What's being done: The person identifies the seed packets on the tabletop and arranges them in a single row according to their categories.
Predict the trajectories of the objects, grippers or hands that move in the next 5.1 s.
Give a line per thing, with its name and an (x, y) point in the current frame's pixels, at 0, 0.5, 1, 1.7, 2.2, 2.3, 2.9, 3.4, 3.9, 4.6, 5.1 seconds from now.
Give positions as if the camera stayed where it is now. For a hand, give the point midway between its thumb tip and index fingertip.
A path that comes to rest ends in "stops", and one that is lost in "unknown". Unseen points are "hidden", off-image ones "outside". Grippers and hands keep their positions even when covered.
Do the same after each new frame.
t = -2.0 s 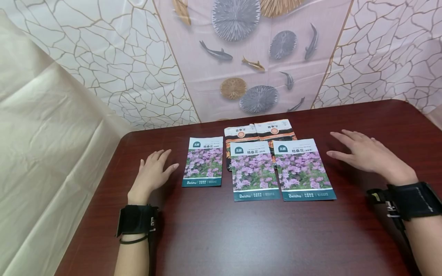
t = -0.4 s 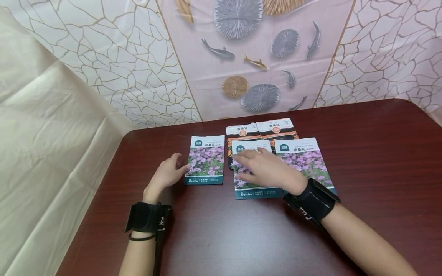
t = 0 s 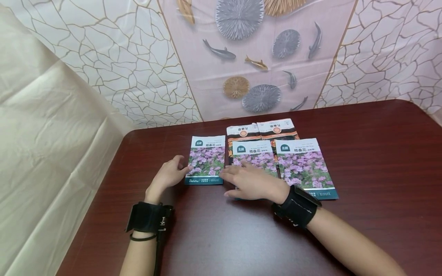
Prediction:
purple flower seed packet: (206, 159) (206, 159) (205, 160) (206, 154) (197, 147) (191, 145) (163, 145) (154, 155) (151, 163) stops
left hand: (192, 162) (192, 163) (194, 170) (196, 166) (187, 161) (182, 159) (154, 159) (145, 166) (139, 176) (142, 173) (165, 173)
right hand: (227, 184) (225, 194) (227, 195) (226, 194) (225, 184) (225, 182) (216, 192) (209, 199) (206, 203) (208, 200) (208, 200)

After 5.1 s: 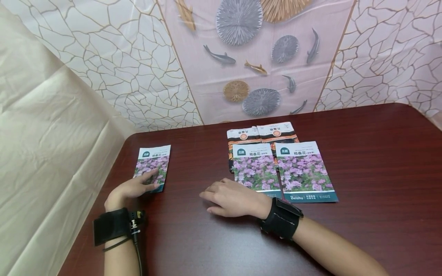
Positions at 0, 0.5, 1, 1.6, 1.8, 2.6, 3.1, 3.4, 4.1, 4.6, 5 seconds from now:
left hand: (166, 176) (163, 175) (167, 170) (192, 164) (205, 165) (239, 181) (240, 182) (242, 183) (241, 176) (245, 183) (245, 182)
right hand: (209, 202) (210, 201) (228, 186) (255, 170) (259, 171) (272, 180) (275, 187) (276, 188) (274, 188) (274, 177) (279, 163)

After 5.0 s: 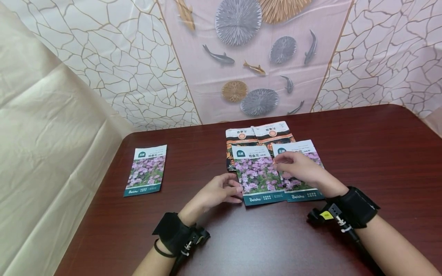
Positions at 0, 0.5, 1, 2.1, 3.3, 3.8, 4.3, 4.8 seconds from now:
purple flower seed packet: (258, 175) (256, 175) (255, 176) (249, 158) (247, 155) (242, 153) (229, 147) (211, 144)
left hand: (243, 181) (242, 181) (242, 183) (233, 171) (230, 169) (225, 166) (212, 160) (196, 155)

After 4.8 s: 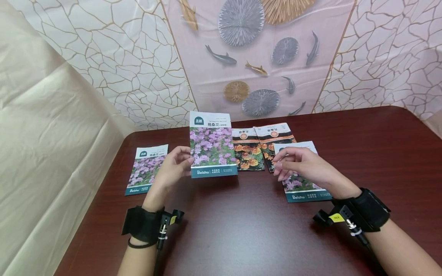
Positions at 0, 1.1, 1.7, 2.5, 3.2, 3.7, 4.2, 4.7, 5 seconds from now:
purple flower seed packet: (213, 144) (188, 156) (185, 163) stops
left hand: (197, 155) (175, 162) (173, 168) (193, 165) (203, 170) (206, 170) (220, 169) (245, 181) (253, 188)
right hand: (280, 163) (281, 162) (280, 165) (274, 171) (262, 187) (264, 187) (279, 168) (305, 150) (315, 151)

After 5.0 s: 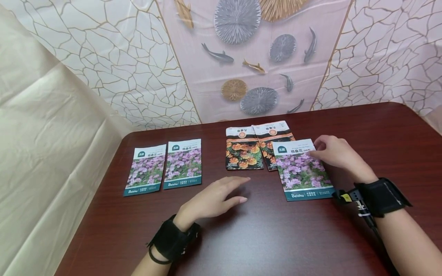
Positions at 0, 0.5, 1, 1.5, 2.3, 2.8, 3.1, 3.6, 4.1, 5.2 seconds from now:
purple flower seed packet: (303, 169) (302, 169) (302, 170) (301, 168) (288, 162) (275, 164) (270, 165) (264, 164) (246, 152) (221, 159)
left hand: (252, 187) (258, 190) (263, 191) (262, 189) (255, 182) (255, 183) (253, 183) (248, 182) (232, 170) (209, 166)
right hand: (313, 149) (318, 158) (318, 160) (318, 158) (307, 152) (296, 153) (292, 155) (285, 155) (279, 161) (274, 169)

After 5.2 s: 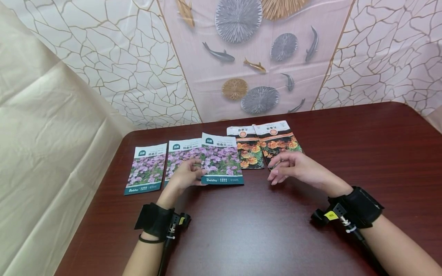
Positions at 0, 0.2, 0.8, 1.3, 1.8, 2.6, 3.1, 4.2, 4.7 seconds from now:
orange marigold seed packet: (247, 147) (247, 147) (247, 147) (247, 147) (247, 147) (251, 147) (262, 146) stops
orange marigold seed packet: (278, 143) (278, 143) (278, 143) (278, 143) (278, 143) (283, 145) (300, 147) (304, 148) (304, 148)
left hand: (209, 165) (209, 165) (211, 164) (228, 173) (238, 189) unknown
right hand: (275, 169) (274, 169) (272, 172) (269, 174) (259, 173) (264, 180) (278, 181) (252, 192) unknown

